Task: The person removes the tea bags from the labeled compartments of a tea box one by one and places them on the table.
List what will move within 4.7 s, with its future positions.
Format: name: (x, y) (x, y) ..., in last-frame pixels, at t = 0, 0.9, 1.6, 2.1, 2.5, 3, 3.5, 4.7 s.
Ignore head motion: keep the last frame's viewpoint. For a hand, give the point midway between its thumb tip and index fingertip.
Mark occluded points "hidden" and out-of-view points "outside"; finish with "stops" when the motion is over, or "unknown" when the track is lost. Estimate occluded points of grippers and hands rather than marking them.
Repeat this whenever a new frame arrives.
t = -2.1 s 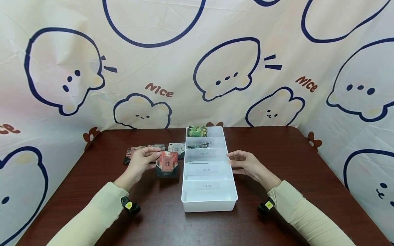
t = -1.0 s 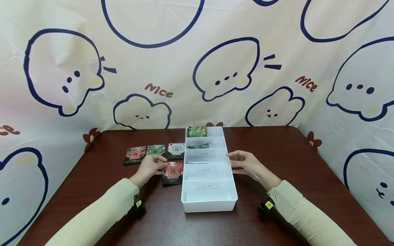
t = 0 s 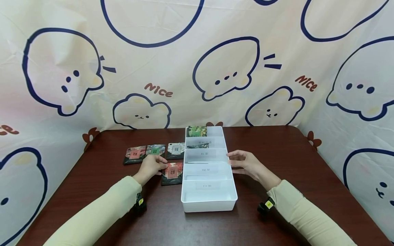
red and black tea bag: (197, 163) (197, 163) (197, 163) (197, 163) (198, 162) (197, 162) (197, 153) (163, 148)
left hand: (163, 165) (164, 164) (177, 157) (185, 162) (186, 164) (186, 163) (185, 148) (151, 137)

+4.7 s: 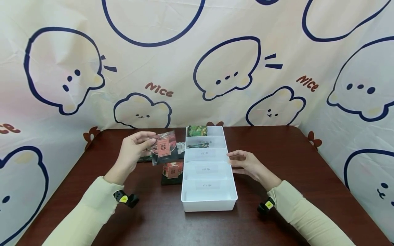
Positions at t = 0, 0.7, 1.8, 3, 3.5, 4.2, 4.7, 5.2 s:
red and black tea bag: (164, 148) (148, 165) (150, 176) stops
left hand: (152, 137) (137, 153) (141, 167) (142, 168) (147, 154) (177, 140) (187, 146) (187, 146)

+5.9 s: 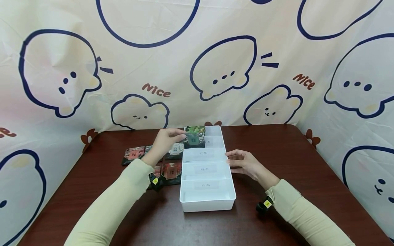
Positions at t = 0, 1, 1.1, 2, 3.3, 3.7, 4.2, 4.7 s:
teal floral tea bag: (195, 139) (169, 138) (164, 139) (125, 158) (123, 179) stops
left hand: (182, 135) (156, 127) (152, 128) (114, 147) (116, 170) stops

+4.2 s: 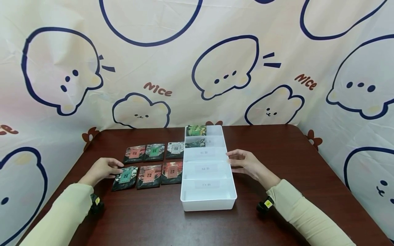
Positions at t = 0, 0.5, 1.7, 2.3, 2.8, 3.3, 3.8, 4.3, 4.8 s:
teal floral tea bag: (195, 142) (195, 142) (195, 142) (195, 142) (196, 142) (195, 140) (193, 131) (182, 135) (162, 147)
left hand: (119, 170) (118, 167) (179, 140) (185, 144) (186, 145) (185, 139) (178, 124) (167, 126) (147, 138)

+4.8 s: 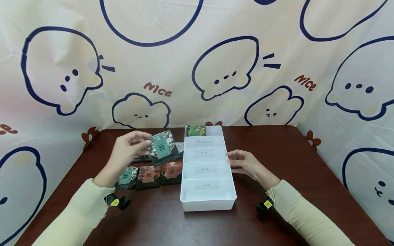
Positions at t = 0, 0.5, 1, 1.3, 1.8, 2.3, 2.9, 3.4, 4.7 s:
teal floral tea bag: (163, 148) (153, 172) (162, 192) (165, 196) (168, 202) (168, 204) stops
left hand: (147, 139) (140, 162) (150, 179) (154, 183) (159, 189) (160, 193) (161, 194) (161, 195) (172, 127)

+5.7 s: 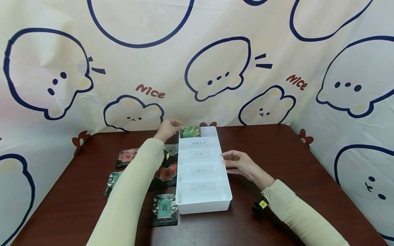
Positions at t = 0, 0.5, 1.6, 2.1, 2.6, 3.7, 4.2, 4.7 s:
green and yellow tea bag: (191, 132) (191, 131) (189, 125) (180, 111) (167, 118) (136, 166) (131, 191) (133, 206)
left hand: (179, 126) (180, 128) (177, 116) (164, 100) (150, 109) (120, 155) (119, 176) (123, 191)

